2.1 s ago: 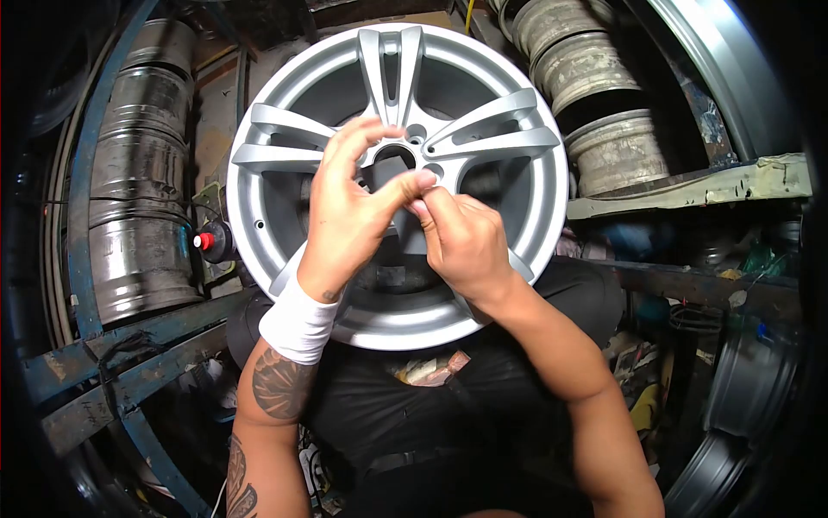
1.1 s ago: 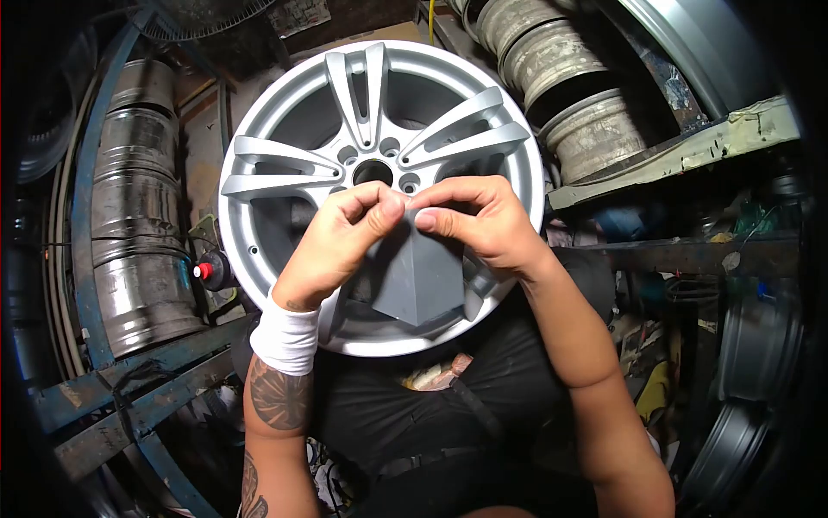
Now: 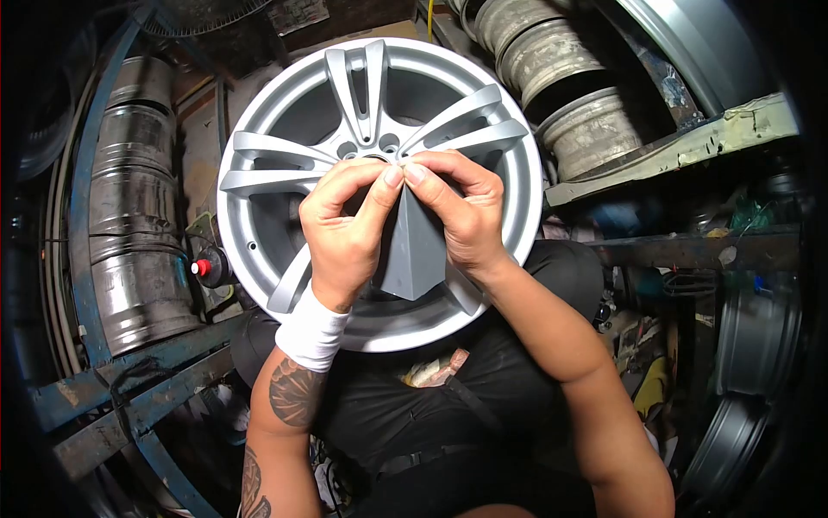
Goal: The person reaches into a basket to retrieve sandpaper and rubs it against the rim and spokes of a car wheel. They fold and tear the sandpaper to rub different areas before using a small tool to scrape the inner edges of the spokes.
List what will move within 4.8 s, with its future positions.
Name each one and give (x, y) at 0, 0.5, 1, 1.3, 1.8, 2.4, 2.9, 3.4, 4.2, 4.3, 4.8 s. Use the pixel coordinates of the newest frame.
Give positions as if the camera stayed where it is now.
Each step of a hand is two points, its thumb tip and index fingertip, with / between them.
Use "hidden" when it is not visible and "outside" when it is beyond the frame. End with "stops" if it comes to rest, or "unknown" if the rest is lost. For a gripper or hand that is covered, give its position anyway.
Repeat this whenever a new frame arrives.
dark gray sandpaper sheets: (409, 240) (396, 239) (396, 227) (400, 216) (367, 212) (397, 245) (396, 245) (442, 176) (424, 200) (416, 196) (402, 196)
left hand: (398, 175)/(396, 169) (394, 175)/(392, 171) (370, 168)/(374, 167) (370, 156)/(369, 150) (350, 150)/(332, 168) (310, 157)/(376, 191) (306, 162)/(384, 167) (429, 198)/(417, 170) (408, 197)/(397, 155) (401, 198)/(392, 174) (391, 187)/(383, 179)
right hand: (409, 175)/(403, 162) (406, 173)/(396, 167) (407, 158)/(403, 154) (419, 146)/(418, 140) (480, 128)/(478, 122) (383, 201)/(385, 180) (384, 196)/(383, 178) (466, 128)/(454, 125) (420, 171)/(406, 177) (417, 170)/(409, 172) (413, 179)/(413, 177)

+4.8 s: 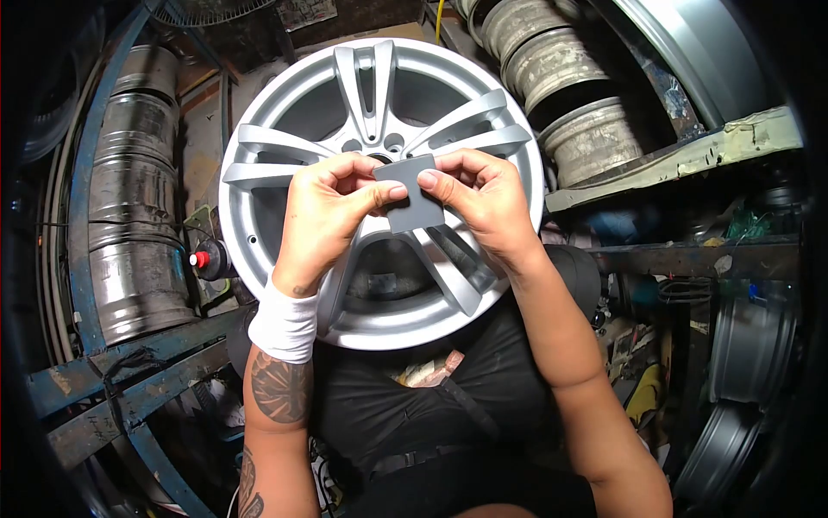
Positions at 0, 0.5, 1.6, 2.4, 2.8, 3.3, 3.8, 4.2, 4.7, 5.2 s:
dark gray sandpaper sheets: (410, 194) (409, 202) (385, 186) (426, 197) (426, 222) (420, 207) (405, 197) (362, 192) (403, 218) (393, 215)
small gray sandpaper piece: hidden hidden hidden hidden hidden hidden hidden (442, 196) (406, 219) (394, 217)
left hand: (400, 184)/(391, 177) (396, 184)/(386, 186) (404, 174)/(350, 123) (431, 218)/(383, 115) (418, 185)/(420, 197) (405, 169)/(404, 169) (391, 160)/(387, 159) (358, 150)/(347, 158) (365, 163)/(420, 163) (353, 158)/(404, 165)
right hand: (421, 178)/(421, 176) (419, 169)/(425, 183) (403, 210)/(416, 190) (438, 205)/(432, 176) (437, 193)/(427, 181) (414, 169)/(410, 161) (409, 158)/(412, 150) (430, 156)/(432, 150) (379, 202)/(387, 158) (401, 255)/(384, 182)

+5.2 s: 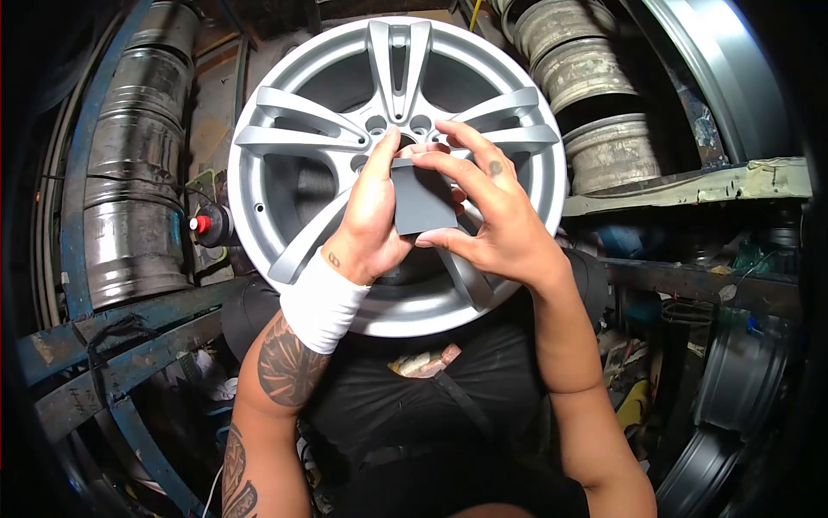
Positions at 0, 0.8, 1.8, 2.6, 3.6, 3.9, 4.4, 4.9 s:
dark gray sandpaper sheets: (423, 198) (268, 122) (276, 135) (300, 129) (232, 146) (227, 161) stops
small gray sandpaper piece: (424, 201) (418, 329) (395, 332) (401, 326) (411, 323) (432, 289) (407, 315) (417, 312)
left hand: (386, 133)/(441, 148) (222, 72)/(275, 75) (227, 81)/(285, 83) (263, 86)/(307, 86) (173, 104)/(216, 82) (167, 111)/(211, 89) (177, 100)/(216, 89) (164, 104)/(204, 88)
right hand: (426, 242)/(422, 162) (440, 338)/(425, 321) (414, 348)/(400, 331) (424, 340)/(412, 328) (431, 333)/(416, 319) (434, 290)/(424, 279) (440, 327)/(416, 311) (445, 323)/(423, 307)

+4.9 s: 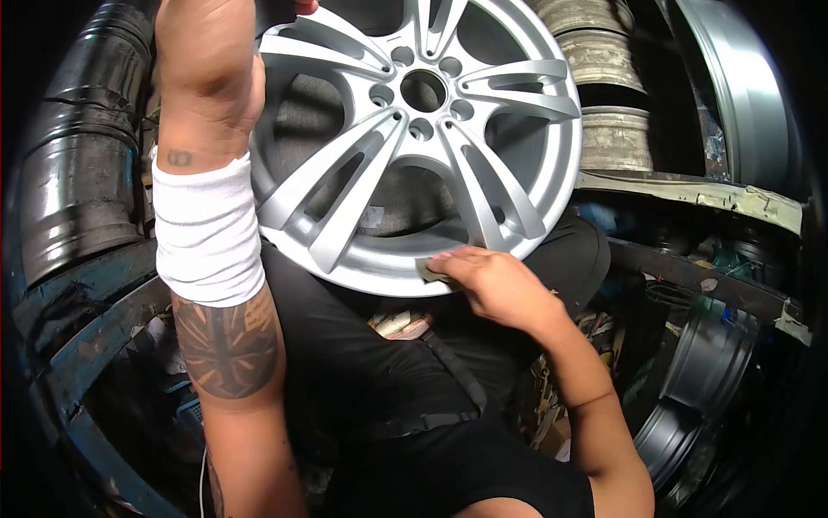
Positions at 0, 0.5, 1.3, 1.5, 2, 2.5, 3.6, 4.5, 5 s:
dark gray sandpaper sheets: (274, 13) (280, 12) (238, 18) (229, 24) (281, 7) (270, 17) (235, 13) (249, 11) outside
small gray sandpaper piece: (435, 269) (448, 280) (437, 278) (462, 282) (433, 286) (458, 281) (406, 296) (384, 275) (385, 271)
right hand: (465, 282)/(442, 263) (485, 290)/(455, 274) (487, 290)/(445, 266) (495, 305)/(459, 272) (465, 313)/(444, 282) (475, 304)/(454, 271) (434, 321)/(409, 277) (416, 294)/(392, 270) (410, 291)/(372, 269)

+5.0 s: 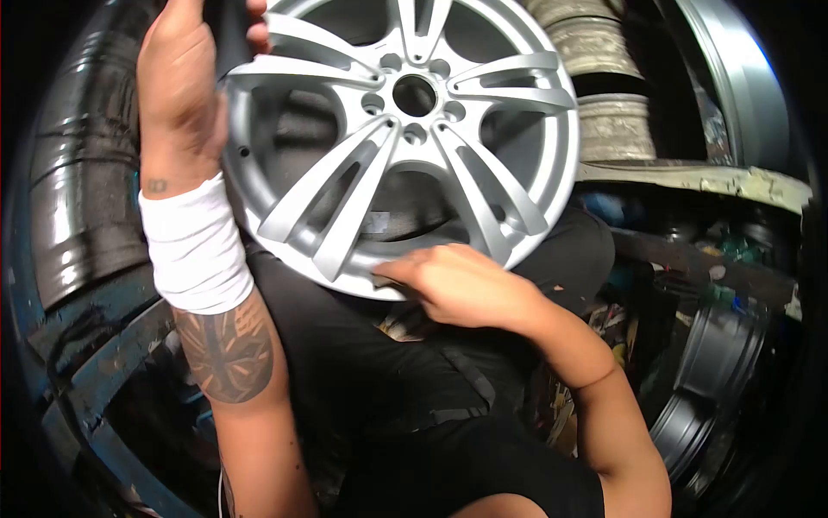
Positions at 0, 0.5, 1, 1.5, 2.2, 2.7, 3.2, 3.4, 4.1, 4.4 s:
silver alloy car wheel: (414, 96) (414, 96) (416, 96) (413, 102) (398, 111) (398, 111) (414, 106) stops
small gray sandpaper piece: (387, 277) (521, 74) (453, 139) (437, 161) (509, 129) (495, 137) (475, 189) (481, 170) (446, 179) (455, 178)
left hand: outside (302, 61)/(278, 91) (265, 52)/(262, 67) (303, 30)/(300, 53) (199, 165)/(191, 143) (204, 162)/(212, 184) (226, 52)/(219, 73) (245, 66)/(241, 65) (272, 281)/(290, 241) (237, 235)/(253, 185)
right hand: (412, 296)/(374, 276) (534, 79)/(517, 93) (462, 137)/(464, 158) (443, 158)/(433, 173) (528, 116)/(522, 121) (508, 128)/(500, 129) (491, 174)/(489, 171) (493, 164)/(500, 167) (460, 174)/(473, 168) (468, 173)/(480, 166)

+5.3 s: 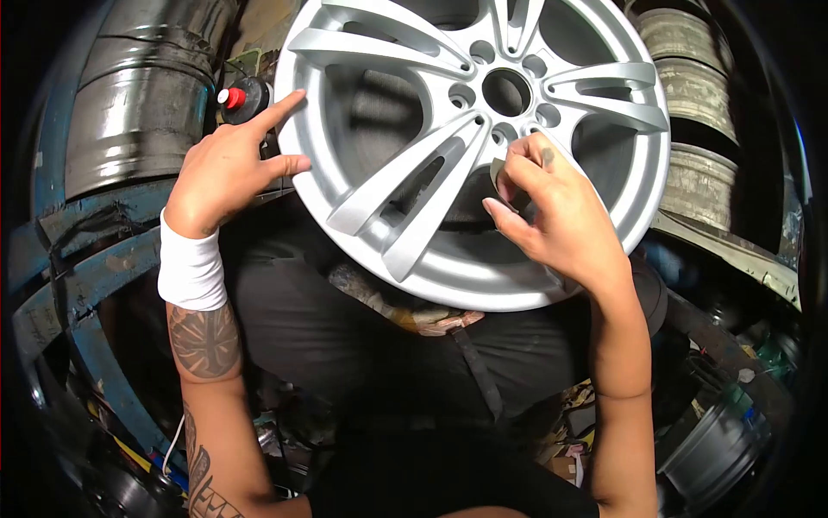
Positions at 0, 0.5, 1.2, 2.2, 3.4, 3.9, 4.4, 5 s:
small gray sandpaper piece: (505, 184) (515, 182) hidden (493, 221) hidden hidden (303, 179) (282, 94)
left hand: (301, 171)/(297, 101) (306, 167)/(310, 150) (310, 140)/(274, 73) (305, 95)/(271, 82) (274, 129)/(272, 120) (277, 131)/(277, 116) (256, 90)/(258, 86) (269, 69)/(269, 72)
right hand: (501, 204)/(520, 191) (518, 201)/(527, 183) (496, 251)/(465, 192) (486, 241)/(510, 214) (344, 173)/(339, 137) (312, 189)/(313, 149) (318, 192)/(311, 165) (292, 135)/(294, 99)

